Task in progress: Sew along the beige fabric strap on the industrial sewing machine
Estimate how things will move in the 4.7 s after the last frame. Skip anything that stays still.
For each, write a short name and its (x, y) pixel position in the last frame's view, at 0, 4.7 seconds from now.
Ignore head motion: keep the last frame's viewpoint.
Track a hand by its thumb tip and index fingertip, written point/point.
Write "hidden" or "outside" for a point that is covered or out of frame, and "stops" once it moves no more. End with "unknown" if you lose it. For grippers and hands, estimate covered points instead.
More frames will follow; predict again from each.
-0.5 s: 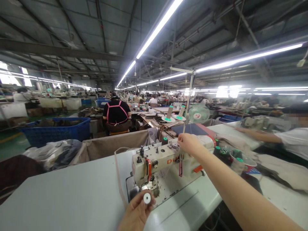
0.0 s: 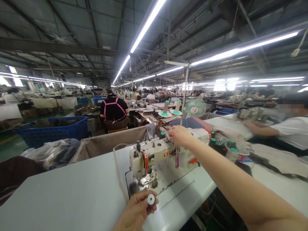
pink thread snips: (177, 158) (204, 178)
small metal bobbin: (151, 199) (150, 192)
left hand: (148, 199)/(154, 193) (148, 191)/(147, 185)
right hand: (170, 138)/(171, 135) (195, 175)/(198, 180)

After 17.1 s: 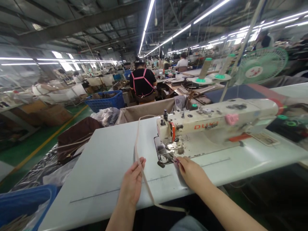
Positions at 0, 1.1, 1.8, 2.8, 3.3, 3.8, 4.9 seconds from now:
beige fabric strap: (140, 164) (152, 160) (158, 161) (150, 166) (153, 167) hidden (156, 168)
pink thread snips: (177, 162) (177, 163) (168, 160) (163, 163) (163, 164) stops
left hand: (142, 165)/(140, 158) (157, 160)/(154, 152) (164, 164)/(162, 155) (151, 165)/(153, 162) (154, 167)/(155, 162) unknown
right hand: (180, 162)/(176, 159) (183, 163)/(178, 166) (167, 161)/(167, 161) (162, 164)/(163, 166) (162, 165)/(163, 166) (164, 166)/(164, 167) (166, 167)/(166, 168)

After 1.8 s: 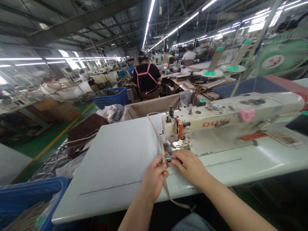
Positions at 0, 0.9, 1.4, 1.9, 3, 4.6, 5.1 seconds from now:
beige fabric strap: (164, 159) (155, 164) (158, 165) hidden (161, 167) (164, 164) (163, 164)
pink thread snips: (173, 158) (168, 162) (168, 163) (169, 164) (170, 165) (172, 167) (176, 163)
left hand: (169, 163)/(167, 153) (156, 164)/(158, 161) (159, 165)/(160, 161) unknown
right hand: (172, 160)/(172, 159) (167, 162)/(168, 164) (167, 164)/(169, 165) (169, 165)/(170, 165) (172, 166)/(172, 167) (169, 170)/(168, 170) (171, 164)/(172, 167)

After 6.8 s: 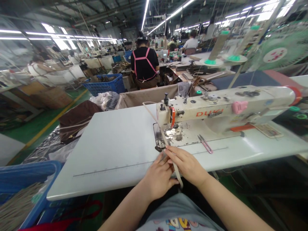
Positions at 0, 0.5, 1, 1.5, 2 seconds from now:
left hand: (179, 181)/(182, 163) (153, 147)/(145, 135) (164, 147)/(161, 134) (165, 146)/(164, 135) (166, 147)/(160, 134)
right hand: (172, 160)/(164, 149) (169, 155)/(165, 147) (169, 152)/(165, 144) stops

